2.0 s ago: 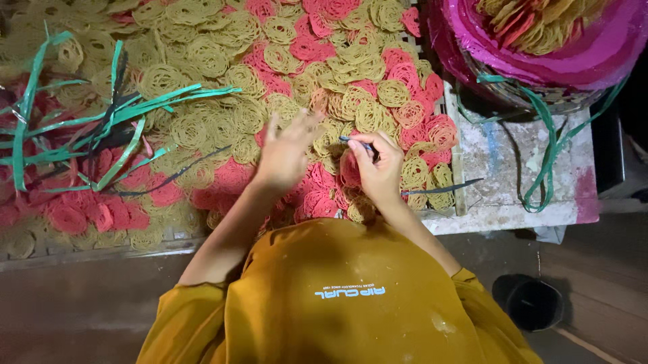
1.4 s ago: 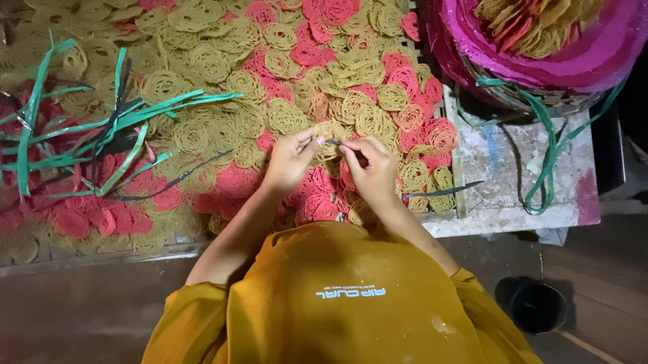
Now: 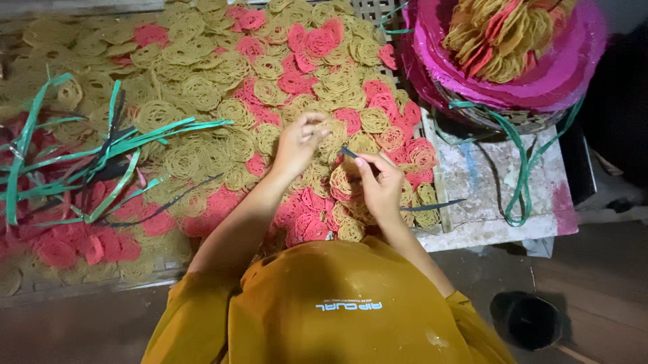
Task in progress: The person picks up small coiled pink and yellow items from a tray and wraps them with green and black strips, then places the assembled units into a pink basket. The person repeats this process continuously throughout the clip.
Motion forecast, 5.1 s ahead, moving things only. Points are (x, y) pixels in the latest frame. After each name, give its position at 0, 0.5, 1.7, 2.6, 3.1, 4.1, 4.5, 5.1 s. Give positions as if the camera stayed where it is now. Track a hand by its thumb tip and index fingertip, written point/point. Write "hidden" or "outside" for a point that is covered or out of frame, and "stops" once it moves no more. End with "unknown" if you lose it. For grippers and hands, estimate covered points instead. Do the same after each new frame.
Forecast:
black strip with threaded coiled crackers: (346, 180) (339, 183) (346, 181) (336, 186) (334, 182) (336, 179) (334, 181) (330, 183)
yellow coiled cracker: hidden hidden (313, 114) (326, 158) (335, 176) hidden hidden hidden
orange-yellow coiled cracker: hidden hidden hidden hidden hidden (294, 120) (314, 143) (326, 163)
left hand: (326, 129)/(329, 121) (316, 151)/(322, 136) (346, 153)/(344, 123) (315, 162)/(327, 144) (320, 164)/(323, 154) (285, 118)/(288, 109) (302, 151)/(300, 143) (316, 163)/(324, 154)
right hand: (359, 162)/(357, 156) (336, 159)/(340, 160) (372, 170)/(368, 166) (333, 167)/(337, 163) (352, 180)/(345, 171) (342, 163)/(339, 160) (332, 158)/(334, 159) (330, 163)/(336, 156)

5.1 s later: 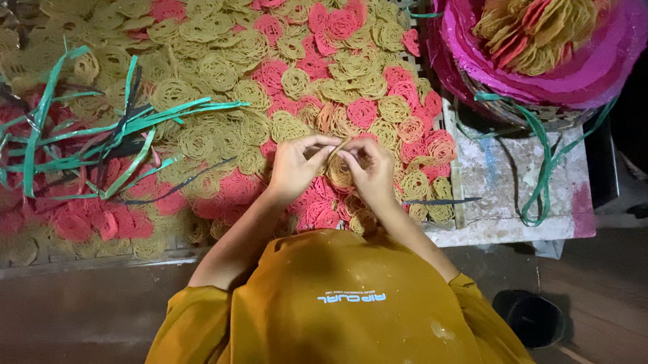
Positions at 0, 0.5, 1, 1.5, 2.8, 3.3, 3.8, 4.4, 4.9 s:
yellow coiled cracker: (250, 94) (250, 94) (248, 97) (320, 138) hidden hidden hidden hidden hidden
yellow coiled cracker: hidden hidden hidden (289, 124) (288, 120) (304, 137) (319, 140) (325, 136) (340, 145)
left hand: (329, 150)/(337, 142) (353, 152)/(356, 144) (257, 95)/(255, 88) (308, 135)/(318, 125) (308, 143)/(310, 115) (289, 124)/(302, 118) (315, 157)/(322, 125) (309, 149)/(316, 140) (328, 143)/(332, 135)
right hand: (343, 152)/(350, 145) (359, 159)/(357, 151) (359, 162)/(352, 159) (343, 151)/(345, 152) (367, 147)/(362, 141) (346, 153)/(345, 147) (351, 150)/(353, 150) (342, 150)/(345, 149) (350, 146)/(352, 141)

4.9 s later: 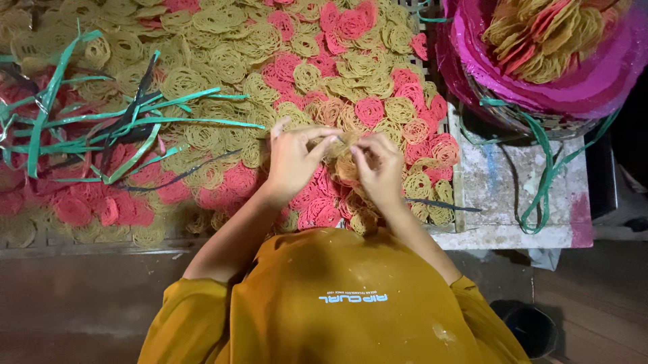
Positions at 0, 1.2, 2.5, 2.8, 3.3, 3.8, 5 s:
yellow coiled cracker: hidden (334, 127) (341, 137) (338, 139) (348, 145) hidden hidden
left hand: (332, 142)/(337, 133) (322, 129)/(327, 117) (333, 138)/(339, 121) (331, 140)/(337, 123) (334, 144)/(343, 135) (337, 111)/(351, 94) (330, 129)/(335, 123)
right hand: (354, 146)/(356, 141) (350, 143)/(351, 142) (345, 156)/(347, 147) (346, 154)/(349, 148) (353, 148)/(357, 142) (362, 151)/(358, 148) (353, 142)/(356, 143)

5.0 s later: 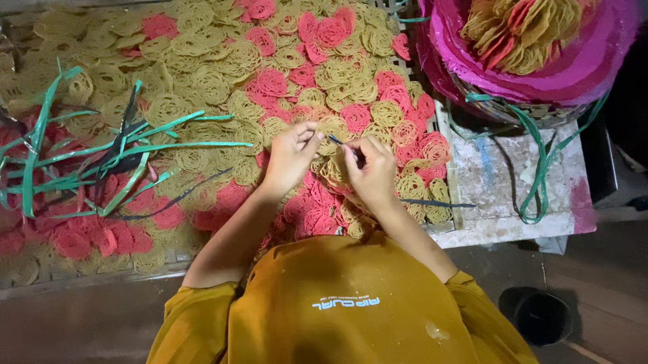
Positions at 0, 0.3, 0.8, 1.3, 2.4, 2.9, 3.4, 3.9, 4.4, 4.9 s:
black strip with threaded coiled crackers: (339, 170) (339, 171) (339, 172) (338, 174) (335, 173) (352, 168) (345, 167) stops
pink coiled cracker: (354, 117) (354, 117) (354, 117) (354, 117) (354, 117) (360, 121) (328, 132) (339, 134) (344, 147) (335, 154)
left hand: (322, 136)/(326, 129) (325, 137)/(330, 126) (326, 143)/(330, 129) (328, 151)/(334, 134) (340, 134)/(344, 122) (359, 135)/(368, 105) (314, 121)/(329, 117) (326, 138)/(335, 125) (331, 146)/(336, 138) (339, 110)/(341, 89)
right hand: (345, 147)/(349, 149) (344, 148)/(349, 150) (342, 148)/(344, 148) (338, 151)/(346, 151) (344, 155)/(341, 150) (383, 149)/(379, 148) (352, 142)/(353, 138) (341, 147)/(345, 144) (351, 152)/(351, 140) (351, 152)/(345, 149)

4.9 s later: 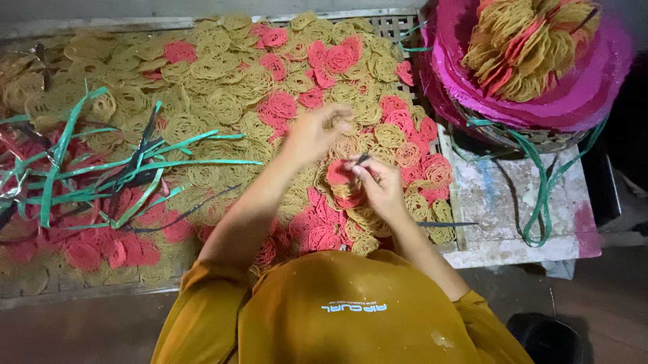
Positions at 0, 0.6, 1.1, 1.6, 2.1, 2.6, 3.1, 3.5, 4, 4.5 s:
black strip with threaded coiled crackers: (345, 183) (342, 185) (339, 190) (338, 191) (339, 186) (353, 193) (335, 201) (335, 189) (332, 186) (326, 186)
pink coiled cracker: (280, 105) (306, 139) (320, 157) (327, 162) (332, 166) hidden hidden hidden hidden hidden
left hand: (344, 129)/(347, 110) (296, 123)/(307, 127) (315, 149)/(326, 141) (316, 162)/(329, 147) (321, 150)/(329, 148) (341, 177)/(334, 173) (313, 193)/(323, 185) (296, 166)/(286, 141) (330, 134)/(327, 120) (312, 154)/(319, 137)
right hand: (355, 170)/(349, 168) (343, 161)/(342, 155) (335, 162)/(337, 157) (331, 165)/(335, 160) (352, 168)/(344, 161) (350, 158)/(343, 155) (349, 173)/(344, 174) (371, 173)/(369, 170) (369, 172)/(368, 166) (331, 161)/(336, 159)

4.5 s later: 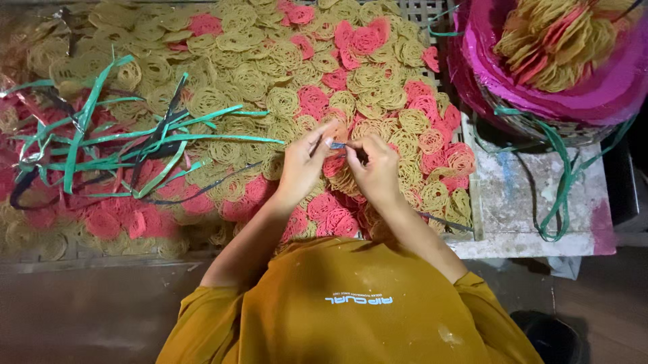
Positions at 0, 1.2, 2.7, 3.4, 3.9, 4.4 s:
yellow coiled cracker: hidden (288, 128) (335, 155) hidden hidden hidden
yellow coiled cracker: hidden hidden hidden (282, 91) (313, 122) (330, 133)
left hand: (329, 139)/(337, 122) (280, 133)/(288, 126) (314, 135)/(321, 130) (286, 119)/(296, 92) (307, 125)/(311, 117) (319, 142)/(320, 127)
right hand: (348, 147)/(353, 145) (339, 158)/(341, 152) (350, 152)/(342, 143) (357, 143)/(354, 139) (334, 141)/(332, 138) (335, 141)/(337, 140)

